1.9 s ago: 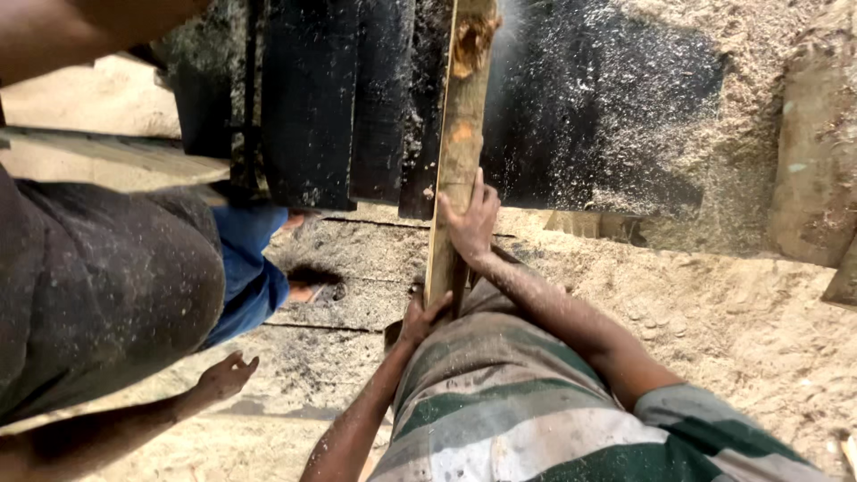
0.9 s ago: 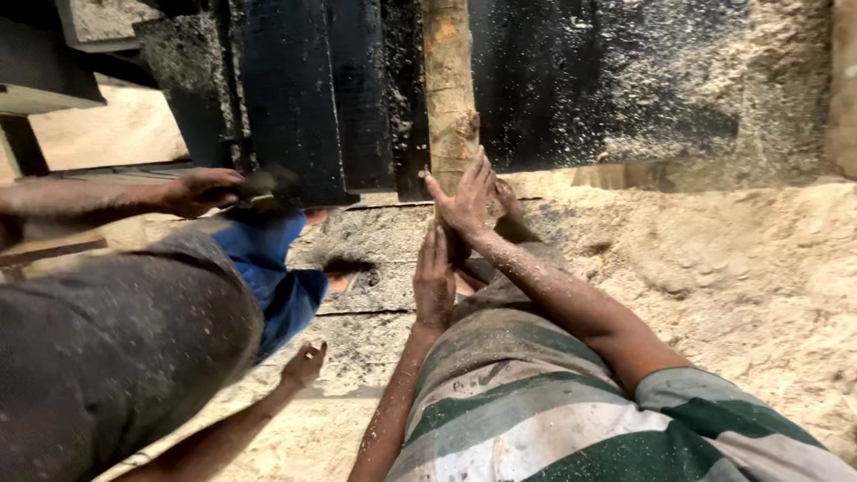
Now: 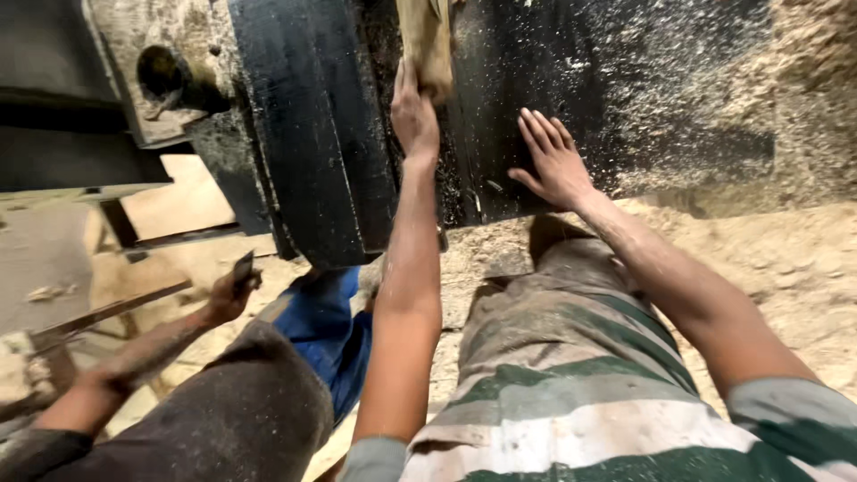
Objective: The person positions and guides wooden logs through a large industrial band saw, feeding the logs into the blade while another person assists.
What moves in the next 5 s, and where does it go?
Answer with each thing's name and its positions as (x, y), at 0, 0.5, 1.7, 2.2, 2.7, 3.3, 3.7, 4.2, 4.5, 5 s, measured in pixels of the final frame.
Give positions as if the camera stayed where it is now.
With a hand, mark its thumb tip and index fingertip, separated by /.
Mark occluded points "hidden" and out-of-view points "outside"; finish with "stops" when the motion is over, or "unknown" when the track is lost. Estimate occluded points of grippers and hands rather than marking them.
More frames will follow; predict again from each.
slender greenish curved log: hidden hidden outside (646, 60) (508, 89) (482, 53) (552, 82) (534, 131) (513, 108) (506, 61)
left hand: (419, 93)/(405, 55) (461, 267)/(454, 251) (511, 306)/(498, 298) (624, 234)/(595, 225) (578, 219)/(506, 220) (541, 215)/(539, 205) (575, 275)/(576, 261) (583, 293)/(571, 269) (574, 274)/(563, 254) (566, 235)/(551, 216)
right hand: (511, 172)/(529, 117) (685, 118)/(750, 86) (849, 131)/outside (639, 186)/(662, 132) (581, 228)/(570, 206) (504, 215)/(533, 201) (546, 263)/(551, 214) (548, 282)/(560, 228) (537, 264)/(551, 222) (532, 224)/(541, 190)

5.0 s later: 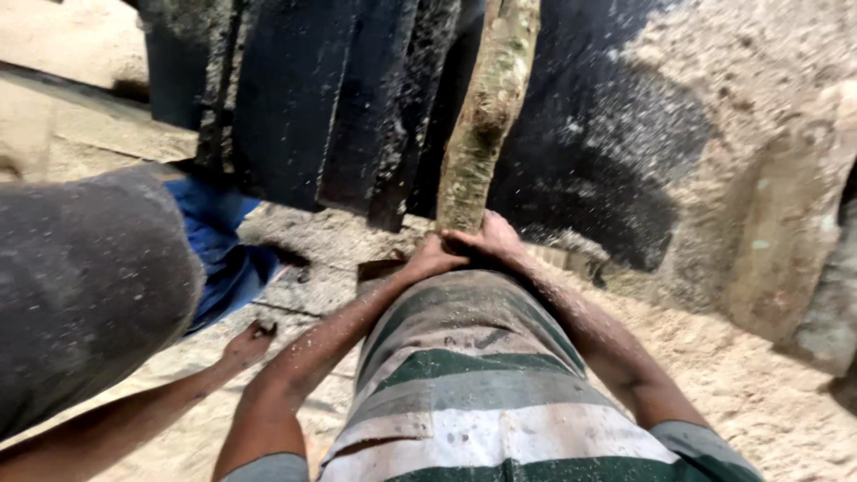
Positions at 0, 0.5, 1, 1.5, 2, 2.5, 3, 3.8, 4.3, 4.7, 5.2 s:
slender greenish curved log: (490, 100) (522, 32) outside (525, 4) outside outside (575, 31) (585, 143) (502, 225) (496, 162) (501, 93)
left hand: (466, 261)/(458, 245) (503, 200)/(468, 174) (526, 113)/(469, 94) (526, 105)/(512, 119) (539, 35)/(523, 62) (435, 287)/(428, 283) (399, 331)/(394, 332) (466, 306)/(456, 291) (496, 376)/(472, 304) (492, 305)/(449, 239) (494, 239)/(455, 178)
right hand: (449, 235)/(465, 216) (484, 164)/(497, 154) (503, 75)/(509, 83) (545, 84)/(536, 87) (561, 18)/(550, 21) outside (692, 129)/(744, 139) (545, 187)/(607, 159) (486, 319)/(521, 281) (482, 249)/(517, 222) (488, 182)/(523, 158)

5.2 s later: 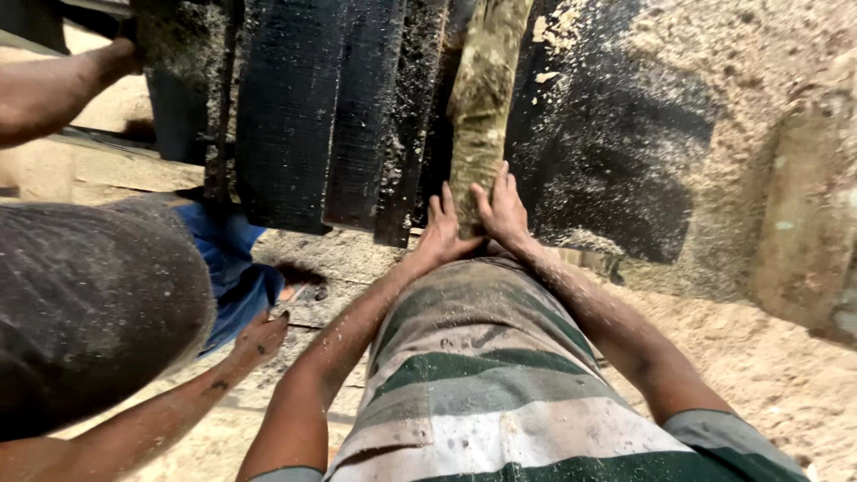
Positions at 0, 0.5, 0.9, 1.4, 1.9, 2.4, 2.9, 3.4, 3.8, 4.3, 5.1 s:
slender greenish curved log: (482, 100) (494, 41) (506, 22) outside outside outside (524, 25) (520, 57) (520, 82) (486, 119) (467, 138)
left hand: (486, 246)/(442, 187) (497, 187)/(453, 131) (466, 165)/(464, 128) (477, 106)/(470, 70) (472, 137)/(466, 108) (429, 261)/(408, 242) (399, 279)/(376, 261) (374, 274)/(358, 252) (398, 271)/(381, 253) (373, 234)/(358, 212) (368, 414)/(367, 410)
right hand: (475, 190)/(509, 163) (497, 135)/(512, 119) (515, 120)/(520, 100) (526, 61)/(531, 45) outside (575, 46)/(586, 23) (585, 114)/(588, 97) (528, 108)/(573, 65) (488, 138)/(549, 97) (457, 161)/(508, 123) (341, 202)/(381, 152)

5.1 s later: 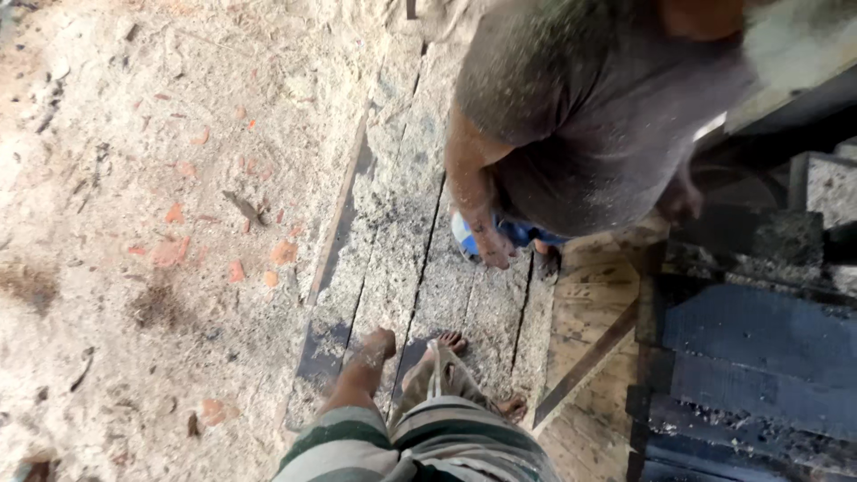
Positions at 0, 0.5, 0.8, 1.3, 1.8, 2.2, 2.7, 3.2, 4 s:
long dark metal strip: hidden hidden hidden hidden hidden (724, 202) (687, 370) (636, 406) (744, 458)
left hand: (388, 344)/(389, 340) (486, 347)/(474, 351) (467, 348)/(455, 344) (494, 369)/(488, 361) (508, 365)/(508, 354) (565, 414)/(571, 395) (671, 411)/(729, 376) (629, 415)/(619, 401) outside/(612, 431)
right hand: (647, 385)/(696, 433) (675, 398)/(722, 448) (681, 463)/outside outside outside outside outside (688, 473)/(699, 477) outside

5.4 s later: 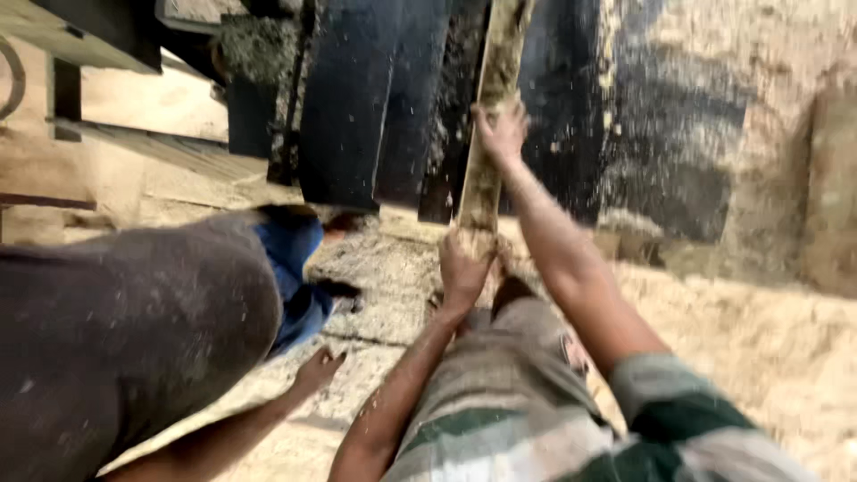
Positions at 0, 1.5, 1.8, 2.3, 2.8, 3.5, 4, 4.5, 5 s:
slender greenish curved log: (493, 114) (479, 50) (479, 50) hidden hidden hidden hidden hidden hidden
thick pale knobby log: (833, 181) (833, 181) (833, 181) (833, 181) (833, 181) (855, 236) (674, 193) (644, 198) (525, 218)
long dark metal strip: hidden hidden (455, 146) (455, 171) (388, 159) (350, 206) stops
left hand: (491, 236)/(448, 221) (438, 245)/(438, 247) (433, 206)/(440, 216) (478, 286)/(474, 276) (373, 250)/(366, 253) (423, 327)/(421, 326) (634, 298)/(582, 310) (614, 299)/(612, 286) (524, 295)/(512, 278)
right hand: (475, 104)/(524, 85) (560, 227)/(566, 193) (557, 216)/(572, 181) (560, 214)/(578, 178) (658, 221)/(676, 198) (789, 221)/(849, 222) (699, 222)/(737, 210) (636, 262)/(648, 268) (533, 297)/(570, 268)

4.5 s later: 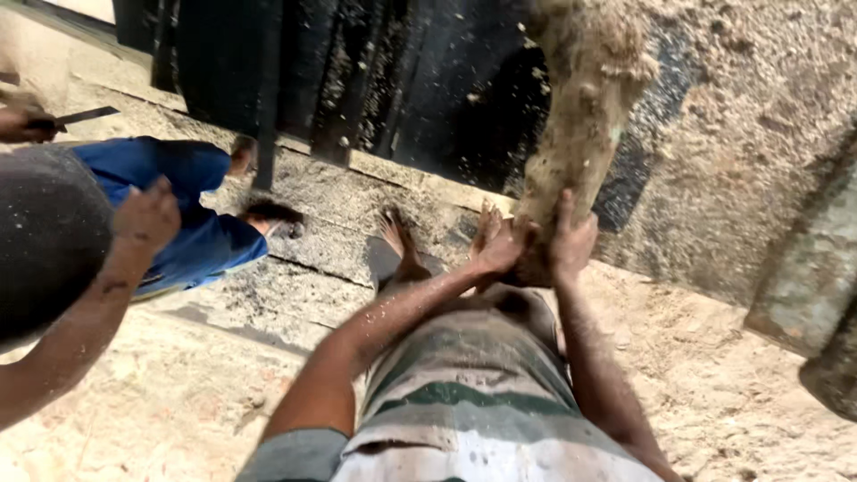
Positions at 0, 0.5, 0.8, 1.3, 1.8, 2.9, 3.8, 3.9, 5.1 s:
thick pale knobby log: (583, 127) (442, 127) (435, 108) (445, 6) outside outside outside outside (403, 180)
left hand: (539, 242)/(540, 235) (459, 221)/(450, 211) (449, 247)/(429, 210) (460, 193)/(436, 161) (501, 116)/(453, 76) (528, 19)/(537, 34) (440, 196)/(436, 194) (428, 207)/(425, 206) (398, 317)/(414, 274)
right hand: (565, 194)/(574, 213) (467, 217)/(506, 203) (453, 221)/(499, 214) (454, 151)/(508, 153) (498, 64)/(523, 57) outside outside (604, 80)/(661, 54) (405, 264)/(465, 246)

